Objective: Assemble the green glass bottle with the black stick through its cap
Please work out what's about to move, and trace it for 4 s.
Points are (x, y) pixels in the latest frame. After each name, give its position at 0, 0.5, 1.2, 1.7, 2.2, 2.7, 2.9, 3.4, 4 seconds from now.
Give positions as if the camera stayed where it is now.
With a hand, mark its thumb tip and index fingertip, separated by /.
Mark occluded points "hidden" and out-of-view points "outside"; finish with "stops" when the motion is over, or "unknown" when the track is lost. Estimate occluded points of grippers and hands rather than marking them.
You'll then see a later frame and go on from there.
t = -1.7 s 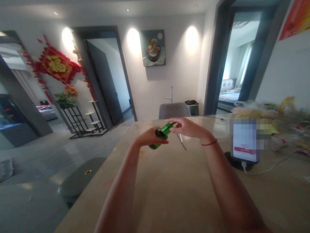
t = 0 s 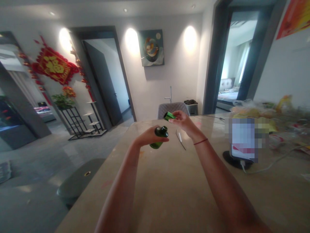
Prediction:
green glass bottle: (158, 137) (159, 138) (158, 137) (158, 137) (158, 130) (160, 126) (161, 127) (162, 138) (165, 146)
green bottle cap: (169, 116) (183, 133) (190, 139) stops
left hand: (168, 140)/(163, 134) (169, 140)/(164, 134) (168, 140)/(163, 135) (168, 139)/(164, 133) (165, 128)/(163, 124) (164, 121)/(161, 119) (164, 122)/(162, 120) (167, 137)/(165, 133) (168, 148)/(165, 140)
right hand: (169, 121)/(171, 116) (183, 137)/(181, 133) (190, 143)/(189, 139) (186, 130)/(185, 124) (169, 134)/(165, 128) (160, 131)/(161, 122) (159, 133)/(160, 125) (159, 144)/(164, 135) (162, 152)/(168, 142)

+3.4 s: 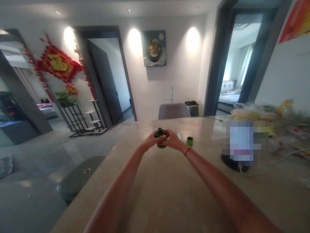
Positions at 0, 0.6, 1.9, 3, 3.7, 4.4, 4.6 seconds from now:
green glass bottle: (161, 138) (165, 146) (165, 146) (165, 146) (155, 126) (165, 137) (168, 142)
long black stick: (179, 142) (179, 142) (178, 149) (183, 150) (182, 124) (190, 107) (193, 105)
left hand: (166, 137)/(165, 133) (167, 148)/(164, 140) (168, 151)/(163, 143) (168, 152)/(164, 144) (159, 130)/(156, 124) (168, 144)/(166, 134) (170, 149)/(169, 139)
right hand: (159, 144)/(163, 135) (161, 152)/(167, 143) (185, 154)/(185, 152) (180, 146)/(179, 144) (181, 120)/(181, 119) (189, 107)/(190, 107) (192, 105)/(193, 105)

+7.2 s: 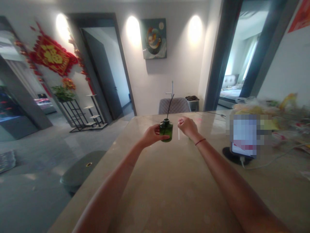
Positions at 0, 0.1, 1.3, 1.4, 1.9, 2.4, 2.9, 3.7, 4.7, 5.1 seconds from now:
green glass bottle: (166, 131) (167, 132) (169, 135) (169, 135) (169, 134) (168, 134) (169, 134) (167, 128) (167, 140) (167, 139)
long black stick: (169, 109) (169, 109) (173, 106) (175, 106) (173, 107) (173, 107) (172, 107) (168, 106) (169, 121) (168, 122)
short white stick: (179, 133) (180, 123) (171, 119) (170, 120) (169, 121) (169, 122) (169, 121) (168, 116) (167, 131) (167, 132)
left hand: (169, 138)/(166, 129) (169, 139)/(167, 129) (171, 142)/(169, 132) (171, 142)/(169, 132) (171, 141)/(169, 132) (171, 140)/(169, 130) (171, 140)/(168, 131) (169, 134)/(164, 121) (166, 146)/(165, 136) (166, 149)/(165, 138)
right hand: (180, 124)/(178, 123) (180, 116)/(179, 115) (171, 114)/(170, 114) (170, 115)/(169, 116) (169, 119)/(167, 120) (169, 121)/(167, 121) (170, 117)/(169, 118) (165, 129)/(166, 120) (166, 140)/(167, 132) (166, 146)/(168, 137)

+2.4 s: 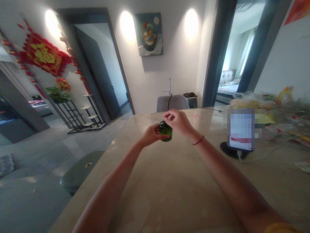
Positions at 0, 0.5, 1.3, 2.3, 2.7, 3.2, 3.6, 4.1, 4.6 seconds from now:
long black stick: (169, 104) (169, 104) (165, 103) (166, 119) (166, 119) (166, 119) (169, 119) (171, 120) (171, 120)
short white stick: (165, 119) (165, 119) (164, 113) (164, 129) stops
left hand: (168, 138)/(166, 128) (168, 137)/(166, 129) (166, 132)/(161, 119) (164, 143)/(163, 134) (164, 147)/(163, 135) (163, 145)/(162, 137) (158, 145)/(160, 145) (160, 145)/(162, 143) (164, 146)/(162, 140)
right hand: (165, 118)/(164, 118) (166, 115)/(165, 115) (162, 126)/(163, 118) (163, 138)/(165, 130) (164, 144)/(166, 135) (167, 146)/(167, 137) stops

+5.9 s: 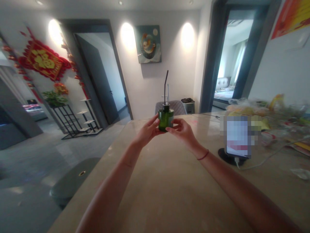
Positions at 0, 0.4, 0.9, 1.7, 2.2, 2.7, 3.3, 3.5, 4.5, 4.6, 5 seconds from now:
green glass bottle: (166, 120) (171, 121) (168, 123) (169, 144) (169, 146) (164, 139) (160, 134) stops
long black stick: (165, 89) (169, 93) (162, 96) (162, 128) (165, 131) (160, 126) (157, 121) stops
short white stick: (167, 104) (174, 108) (170, 109) (169, 135) (169, 137) hidden hidden hidden hidden hidden hidden
left hand: (159, 120)/(163, 114) (164, 122)/(167, 118) (163, 123)/(167, 118) (167, 147)/(170, 141) (160, 158)/(160, 149) (160, 158)/(160, 150) (160, 158)/(160, 150) (159, 158)/(159, 149) (152, 153)/(150, 140) stops
right hand: (167, 128)/(171, 122) (164, 132)/(169, 126) (169, 131)/(169, 124) (170, 151)/(170, 144) (171, 155)/(168, 144) (166, 149)/(164, 142) (162, 141)/(164, 131) (166, 143)/(169, 130) (171, 136)/(167, 129) (167, 132)/(164, 125) (163, 130)/(161, 126)

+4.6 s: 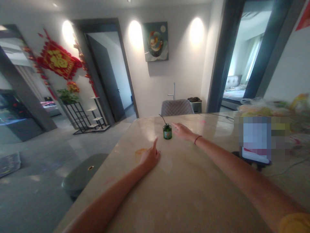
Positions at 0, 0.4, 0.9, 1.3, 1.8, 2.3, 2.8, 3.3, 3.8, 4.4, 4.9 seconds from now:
green bottle cap: (197, 138) (197, 138) (197, 138) (197, 138) (197, 138) (197, 138) (197, 138) (197, 138) hidden hidden (185, 127)
long black stick: (164, 120) (164, 120) (165, 119) (164, 119) (162, 116) (166, 117) (164, 114) (179, 109) (185, 139) (192, 151) (192, 151)
short white stick: hidden hidden hidden hidden hidden hidden (167, 121) (172, 120) (178, 131) (185, 143) (185, 143)
left hand: (159, 152)/(156, 139) (159, 153)/(157, 139) (160, 153)/(161, 152) stops
right hand: (174, 131)/(172, 123) (170, 129)/(168, 124) (168, 126)/(167, 127) (165, 125)/(168, 126) (166, 124)/(165, 124) (166, 124)/(165, 124) (165, 119)/(164, 119) (174, 113)/(172, 114) (186, 141)/(186, 142) (188, 142)/(186, 145) (186, 132)/(185, 128)

